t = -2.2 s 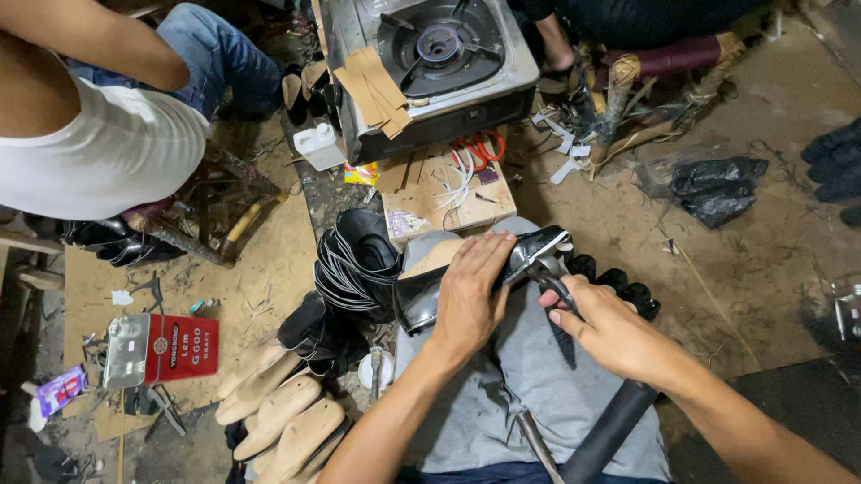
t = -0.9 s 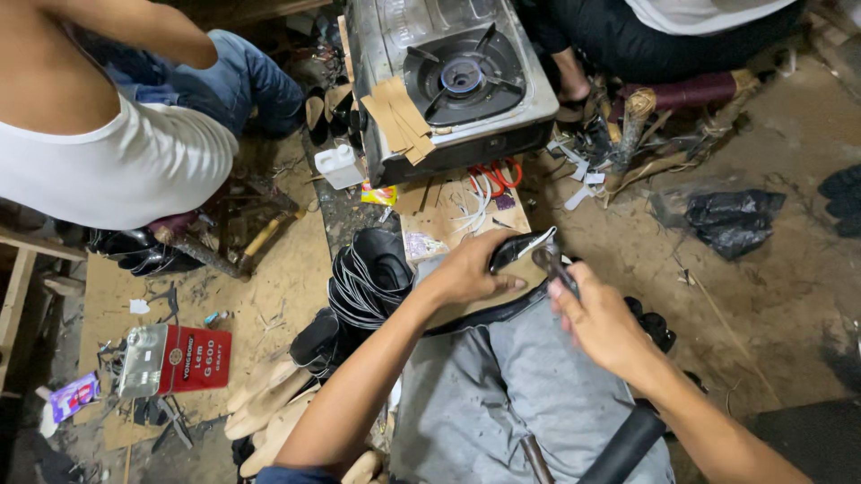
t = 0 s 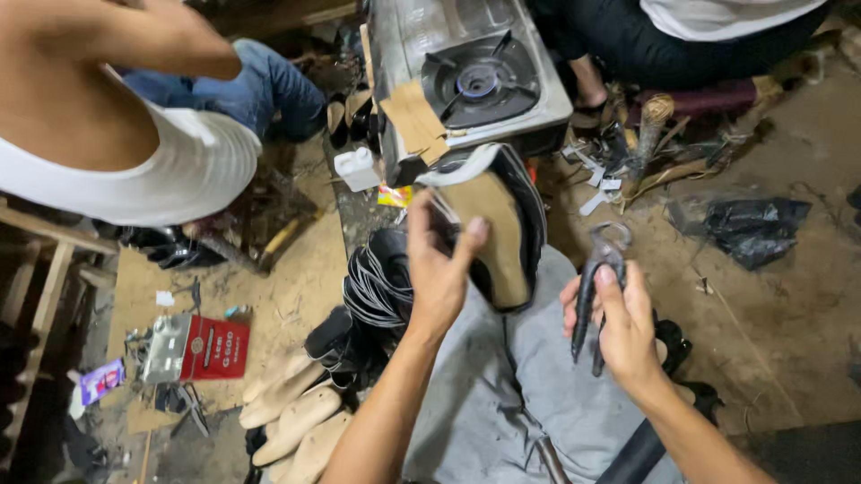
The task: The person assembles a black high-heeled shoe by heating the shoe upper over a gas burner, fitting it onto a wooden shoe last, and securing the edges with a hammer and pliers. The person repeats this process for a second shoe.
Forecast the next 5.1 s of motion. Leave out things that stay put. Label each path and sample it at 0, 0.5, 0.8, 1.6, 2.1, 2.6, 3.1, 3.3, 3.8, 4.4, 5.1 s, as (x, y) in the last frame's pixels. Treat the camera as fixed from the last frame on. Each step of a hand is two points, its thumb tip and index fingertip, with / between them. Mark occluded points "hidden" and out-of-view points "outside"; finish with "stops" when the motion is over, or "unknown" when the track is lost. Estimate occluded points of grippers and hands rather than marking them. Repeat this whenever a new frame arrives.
black shoe on wooden last: (490, 226) (503, 296) (517, 298) (513, 263) (516, 269) (519, 268) (530, 307) (530, 315) (490, 286) (547, 158) (492, 7)
black-handled lasting pliers: (597, 280) (519, 356) (525, 379) (494, 304) (503, 327) (513, 334) (494, 443) (494, 443) (494, 443) hidden hidden
left hand: (483, 239)/(449, 203) (460, 331)/(446, 294) (471, 354)/(473, 321) (457, 287)/(461, 255) (471, 285)/(468, 261) (471, 308)/(471, 260) (453, 328)/(478, 297) (435, 303)/(402, 266) (485, 316)/(480, 292) (520, 415)/(529, 400) (479, 357)/(489, 352)
right hand: (606, 271)/(593, 282) (519, 378)/(512, 359) (527, 400)/(514, 371) (501, 329)/(514, 321) (520, 355)/(518, 335) (492, 340)/(506, 331) (585, 277)/(594, 247) (579, 308)/(574, 296) (507, 386)/(531, 336) (574, 158)/(562, 140) (477, 52)/(454, 29)

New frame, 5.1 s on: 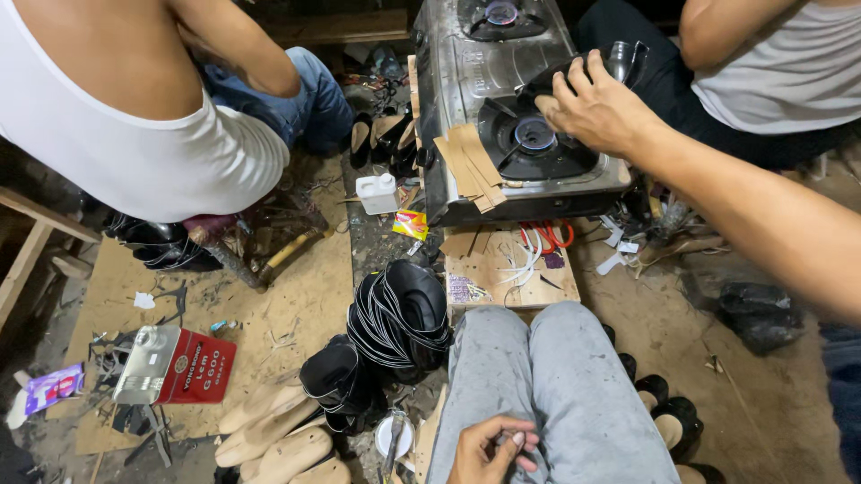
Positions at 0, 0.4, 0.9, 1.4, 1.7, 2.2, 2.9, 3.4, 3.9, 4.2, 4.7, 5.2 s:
black shoe on wooden last: (592, 78) (591, 101) (581, 105) (545, 297) (519, 387) (614, 347) (575, 374) (570, 375) (579, 370) (572, 369) (609, 360) (587, 364)
black-handled lasting pliers: hidden hidden hidden hidden hidden hidden (737, 347) (716, 340) (711, 342) (691, 413) (698, 393) (680, 393)
left hand: (521, 435)/(531, 429) (518, 436)/(528, 429) (520, 435)/(530, 430) (478, 370)/(491, 346) (489, 335)/(488, 309) (640, 342)/(636, 289) (649, 349)/(653, 306) (649, 356)/(652, 317) (643, 357)/(647, 319) (627, 355)/(631, 318) (631, 370)/(631, 315) (635, 363)/(659, 313)
right hand: (565, 118)/(545, 91) (586, 69)/(609, 70) (585, 102)/(605, 76) (607, 290)/(590, 288) (581, 420)/(544, 422) outside (666, 350)/(687, 347) (666, 344)/(684, 338) (662, 356)/(668, 354) (683, 437)/(668, 430) (673, 386)/(664, 396) (663, 378)/(640, 388)

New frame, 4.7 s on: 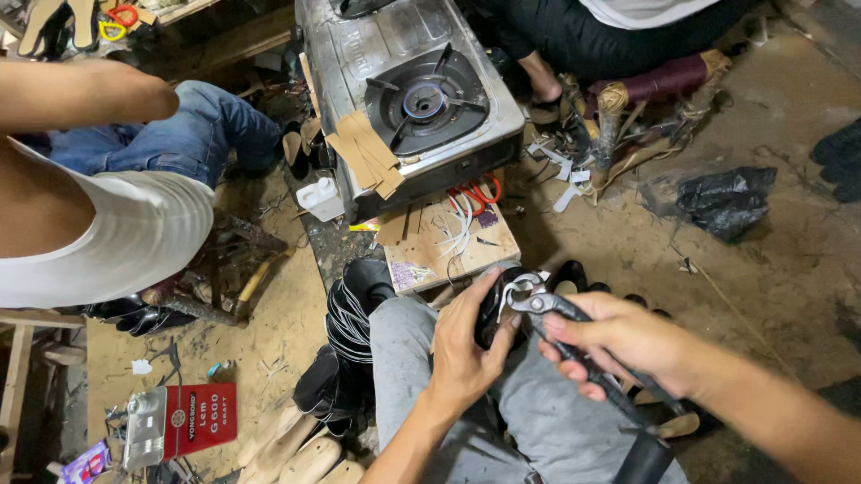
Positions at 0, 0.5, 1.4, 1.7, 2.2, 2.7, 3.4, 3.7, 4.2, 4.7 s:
black shoe on wooden last: (487, 320) (466, 330) (465, 331) (483, 319) (488, 319) (472, 329) (488, 333) (484, 338) (486, 337) (492, 336)
black-handled lasting pliers: (568, 329) (561, 331) (548, 307) (566, 312) (548, 249) (536, 300) (584, 284) (529, 296) stops
left hand: (514, 322)/(495, 271) (516, 314)/(518, 262) (521, 305)/(515, 254) (511, 301)/(503, 247) (519, 301)/(511, 250) (512, 306)/(513, 251) (497, 285)/(498, 253) (492, 285)/(495, 258) stops
right hand: (551, 327)/(548, 338) (547, 320)/(537, 333) (536, 315)/(550, 306) (548, 329)/(555, 321) (528, 266)/(539, 258) (582, 334)/(561, 313) (566, 301)/(569, 295) (538, 305)/(552, 296) (539, 305)/(552, 296) (544, 310)/(565, 299)

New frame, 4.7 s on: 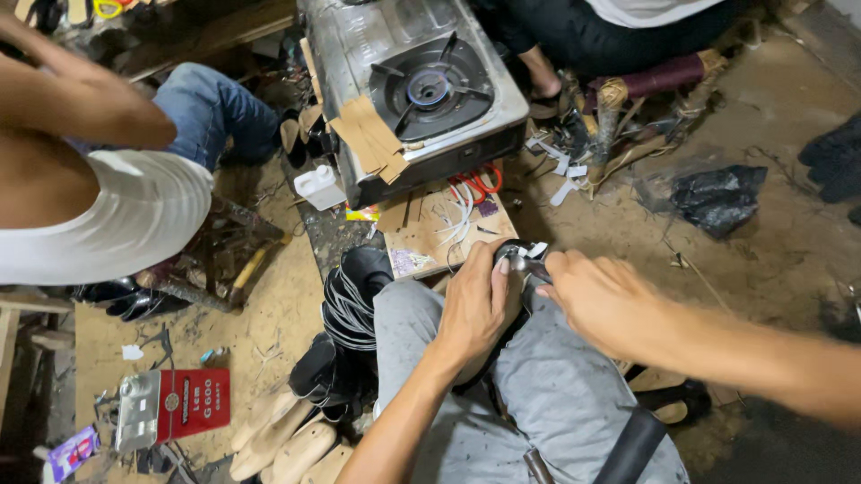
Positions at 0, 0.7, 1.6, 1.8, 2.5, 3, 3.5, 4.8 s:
black shoe on wooden last: (500, 316) (494, 322) (503, 323) (499, 327) (498, 340) (512, 370) (516, 378) (519, 381)
black-handled lasting pliers: (541, 273) (535, 290) (549, 276) (553, 284) (549, 403) outside stops
black-handled cobbler's hammer: (627, 453) (627, 453) (627, 453) (627, 453) (643, 423) (687, 427) (541, 312) (579, 343)
left hand: (502, 261)/(507, 243) (501, 265)/(511, 247) (509, 269)/(517, 251) (504, 272)/(515, 256) (488, 261)/(493, 233) (490, 308)/(485, 269) (498, 307)/(469, 257) (509, 327)/(479, 269)
right hand: (550, 293)/(571, 282) (533, 299)/(554, 289) (556, 302)/(563, 287) (543, 297)/(552, 289) (568, 479)/(570, 468) (691, 459)/(669, 426) (533, 339)/(556, 338) (547, 347)/(559, 328)

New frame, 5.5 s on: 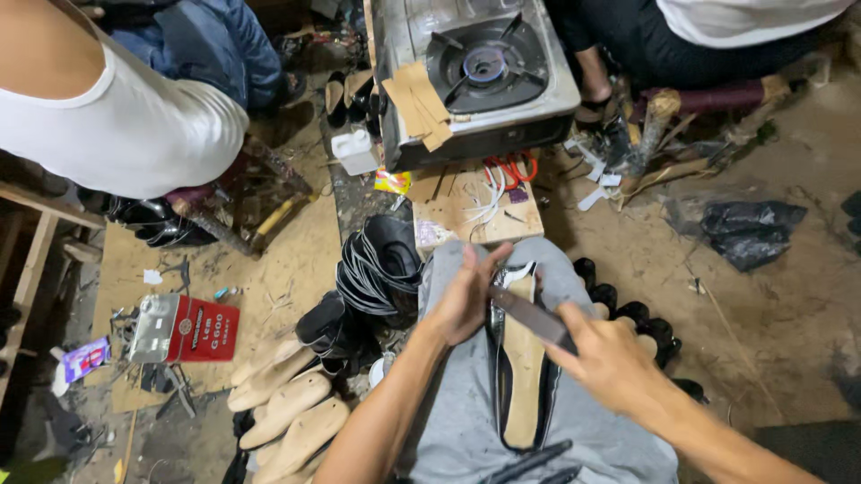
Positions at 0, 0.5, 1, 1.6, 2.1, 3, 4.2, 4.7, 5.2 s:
black shoe on wooden last: (522, 360) (522, 361) (523, 356) (526, 361) (523, 355) (521, 296) (505, 280) (493, 282) (492, 306)
black-handled cobbler's hammer: (545, 327) (565, 354) (543, 326) (542, 294) (594, 295) (730, 277) (699, 334) (621, 330) (629, 300)
left hand: (468, 248)/(515, 249) (470, 248)/(524, 254) (469, 247)/(530, 266) (467, 246)/(528, 260) (466, 243)/(530, 264) (534, 309)/(522, 266) (544, 298)/(543, 249) (541, 294)/(536, 244) (537, 301)/(530, 265)
right hand: (554, 345)/(568, 318) (548, 359)/(559, 328) (543, 347)/(560, 320) (538, 313)/(561, 290) (550, 302)/(569, 284) (668, 334)/(666, 321) (655, 346)/(659, 342) (603, 346)/(616, 332) (611, 301)/(613, 307)

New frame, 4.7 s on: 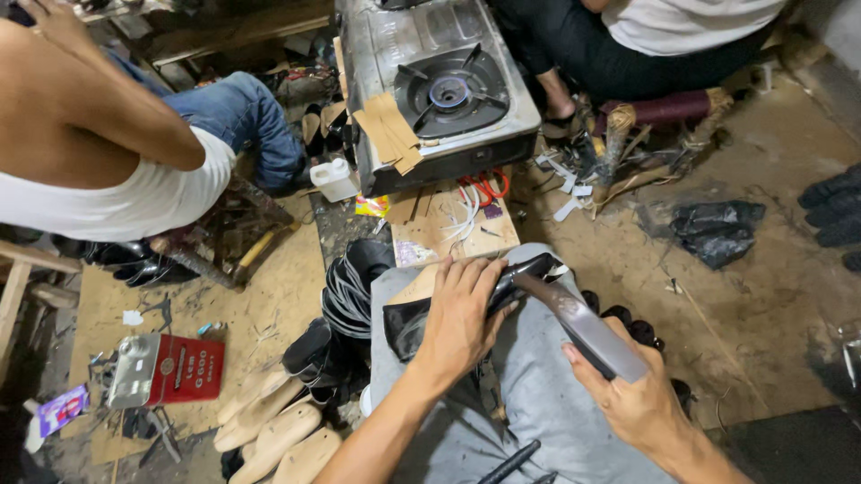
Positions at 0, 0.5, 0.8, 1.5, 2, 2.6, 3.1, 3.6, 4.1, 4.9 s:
black shoe on wooden last: (464, 298) (467, 322) (469, 326) (463, 327) (475, 313) (539, 269) (470, 52) (455, 43) (470, 89) (466, 283)
black-handled cobbler's hammer: (589, 336) (591, 306) (597, 325) (583, 316) hidden hidden hidden hidden hidden hidden
left hand: (512, 307)/(502, 259) (508, 313)/(502, 279) (510, 316)/(503, 282) (505, 314)/(498, 286) (492, 299)/(478, 270) (475, 260)/(491, 229) (452, 296)/(456, 281) (441, 290)/(446, 275) (450, 286)/(456, 273) (437, 294)/(443, 269)
right hand: (573, 353)/(585, 338) (574, 309)/(579, 314) (580, 338)/(579, 336) (565, 345)/(571, 339) (617, 384)/(607, 363) (594, 299)/(539, 285) (499, 80)/(475, 50) (462, 55)/(431, 45) (473, 89)/(470, 74) (467, 372)/(496, 310)

